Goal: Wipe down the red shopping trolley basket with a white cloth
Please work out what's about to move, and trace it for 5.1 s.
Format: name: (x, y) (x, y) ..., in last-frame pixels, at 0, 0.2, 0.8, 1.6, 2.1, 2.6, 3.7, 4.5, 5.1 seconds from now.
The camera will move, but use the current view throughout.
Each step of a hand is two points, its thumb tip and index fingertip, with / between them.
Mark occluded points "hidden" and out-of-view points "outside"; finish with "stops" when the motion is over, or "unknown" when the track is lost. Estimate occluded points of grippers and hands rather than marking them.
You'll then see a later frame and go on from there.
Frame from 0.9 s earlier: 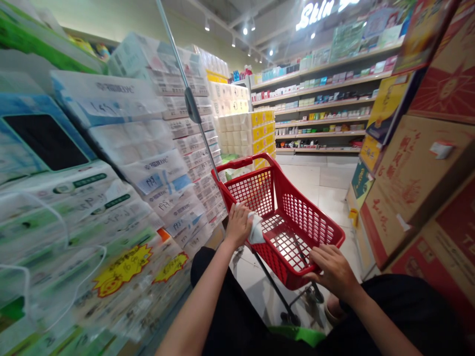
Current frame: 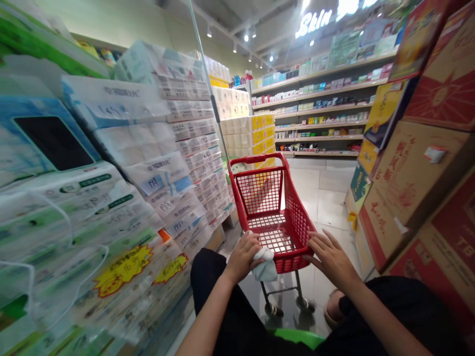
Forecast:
red shopping trolley: (270, 216) (269, 214) (272, 214) (276, 213) (278, 213) (281, 213) (281, 217) (282, 217) (287, 219)
white cloth: (263, 262) (262, 258) (286, 265) (276, 259) (269, 252) (277, 262) (290, 244) (280, 242) (302, 244)
left hand: (267, 262)/(265, 252) (263, 253)/(260, 246) (287, 258)/(281, 253) (272, 259)/(270, 248) (259, 254)/(258, 239) (253, 247)/(260, 249) (274, 262)/(266, 251) (274, 259)/(266, 244) (263, 256)/(254, 250)
right hand: (307, 255)/(307, 247) (296, 253)/(297, 245) (293, 271)/(287, 250) (290, 261)/(276, 236) (269, 265)/(262, 237) (279, 261)/(274, 252) (290, 241)/(286, 234) (271, 260)/(269, 257) (300, 245)/(298, 246)

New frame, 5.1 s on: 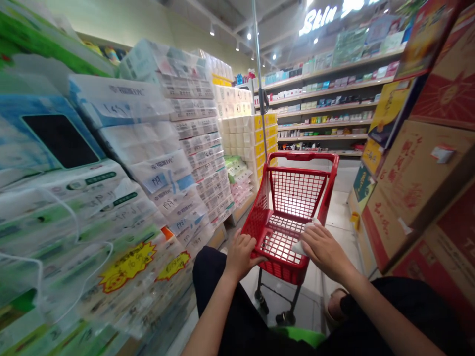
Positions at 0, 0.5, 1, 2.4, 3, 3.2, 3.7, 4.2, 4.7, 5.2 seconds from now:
red shopping trolley: (289, 218) (290, 212) (280, 214) (282, 211) (278, 213) (279, 211) stops
white cloth: (304, 243) (300, 257) (292, 263) (286, 265) (281, 267) (257, 245) (260, 247) (258, 232) (265, 245) (255, 219)
left hand: (265, 255)/(256, 249) (279, 257)/(275, 246) (271, 262)/(266, 247) (282, 263)/(279, 244) (291, 266)/(281, 257) (265, 264)/(267, 252) (286, 266)/(285, 258) (263, 223)/(267, 225) (275, 262)/(277, 261) (257, 214)/(261, 217)
right hand: (303, 244)/(300, 245) (282, 258)/(281, 257) (296, 263)/(296, 259) (292, 257)/(282, 246) (309, 256)/(304, 258) (309, 256)/(304, 257) (290, 260)/(290, 265) (296, 262)/(298, 268) (286, 260)/(292, 264) (282, 261)/(289, 265)

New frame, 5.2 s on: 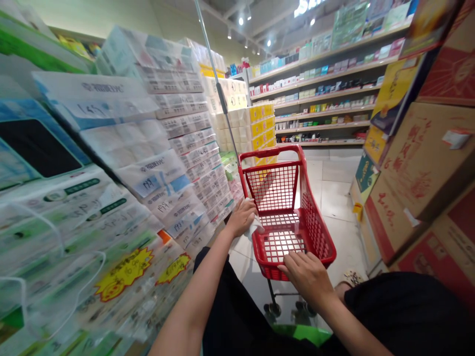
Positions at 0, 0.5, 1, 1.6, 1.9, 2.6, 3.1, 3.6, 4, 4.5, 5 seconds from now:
white cloth: (252, 220) (265, 259) (253, 235) (268, 255) (256, 242) (271, 254) (290, 254) (310, 255) (305, 234) (287, 274) (306, 226)
left hand: (254, 215)/(259, 217) (269, 261)/(269, 259) (260, 241)/(263, 239) (268, 252)/(269, 245) (264, 250)/(265, 242) (262, 243)/(262, 229) (262, 243)/(261, 227) (268, 244)/(268, 252) (260, 241)/(260, 249) (275, 248)/(277, 251) (277, 252)/(276, 250)
right hand: (282, 264)/(289, 268) (282, 262)/(286, 261) (297, 255)/(295, 244) (303, 263)/(296, 251) (295, 267)/(290, 251) (270, 253)/(274, 251) (271, 251)/(269, 250) (307, 245)/(305, 244) (301, 228)/(301, 229) (283, 277)/(289, 273) (301, 219)/(301, 220)

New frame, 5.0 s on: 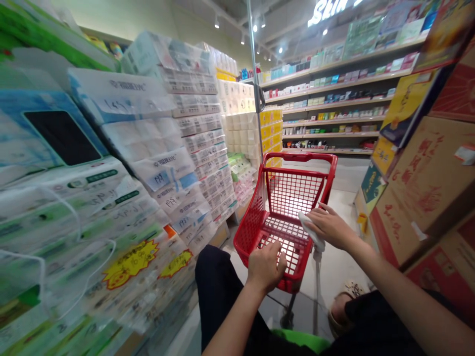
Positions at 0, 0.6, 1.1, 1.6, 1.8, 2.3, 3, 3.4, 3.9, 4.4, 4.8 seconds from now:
red shopping trolley: (286, 218) (289, 220) (293, 212) (296, 212) (294, 212) (295, 213) (288, 211) (290, 217) stops
white cloth: (312, 231) (302, 278) (300, 254) (290, 258) (311, 263) hidden hidden (275, 271) (283, 273) (256, 251) (266, 215)
left hand: (281, 254)/(281, 252) (286, 258)/(282, 255) (278, 254)/(273, 246) (282, 258)/(278, 241) (284, 260)/(279, 243) (282, 266)/(285, 250) (302, 271)/(298, 266) (282, 274)/(276, 262) (290, 281)/(281, 266) (256, 236)/(263, 235) (257, 217)/(261, 216)
right hand: (307, 223)/(307, 225) (297, 285)/(299, 274) (300, 259)/(300, 254) (293, 258)/(296, 256) (313, 266)/(313, 260) (283, 262)/(281, 260) (303, 269)/(305, 271) (306, 267)/(305, 257) (301, 271)/(307, 276) (307, 280)/(311, 282) (306, 278)/(311, 280)

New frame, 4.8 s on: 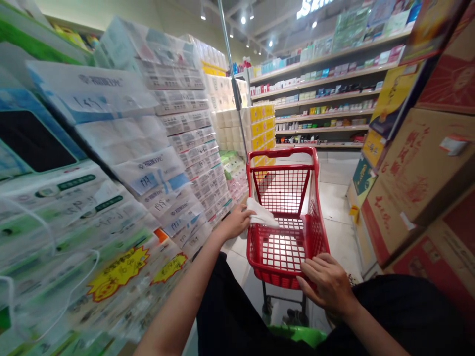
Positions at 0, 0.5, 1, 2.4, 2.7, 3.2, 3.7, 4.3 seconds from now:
white cloth: (260, 214) (248, 210) (251, 208) hidden (263, 256) (268, 257) (273, 258) (311, 227)
left hand: (250, 216)/(255, 214) (251, 222)/(253, 211) (253, 215)/(253, 209) (291, 263)/(289, 259) (260, 259)/(255, 252) (291, 268)/(292, 256) (267, 254)/(269, 247) (286, 270)/(271, 265)
right hand: (301, 276)/(306, 278) (295, 281)/(301, 283) (287, 266)/(296, 270) (288, 267)/(291, 234) (287, 270)/(291, 234) (285, 268)/(285, 237) (277, 264)/(280, 260) (311, 228)/(309, 230)

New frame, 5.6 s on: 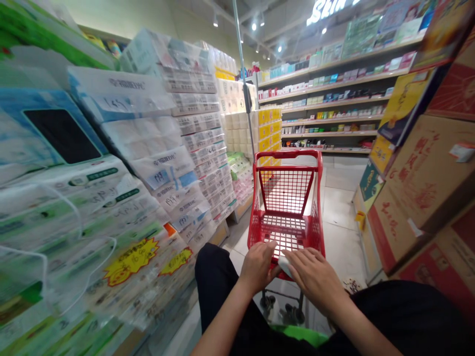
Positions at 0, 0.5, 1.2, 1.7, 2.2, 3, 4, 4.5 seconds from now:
white cloth: (286, 266) (278, 262) (309, 269) (280, 265) (270, 256) (262, 247) (273, 263) (303, 287)
left hand: (282, 264)/(279, 246) (270, 258)/(271, 241) (278, 262)/(273, 241) (271, 272)/(277, 245) (312, 267)/(304, 260) (289, 261)/(281, 257) (277, 263)/(271, 254) (300, 295)/(296, 278)
right hand: (292, 267)/(286, 254) (284, 260)/(288, 260) (311, 265)/(314, 263) (290, 262)/(289, 250) (316, 258)/(311, 262) (316, 264)/(311, 266) (319, 259)/(315, 257) (306, 269)/(307, 275)

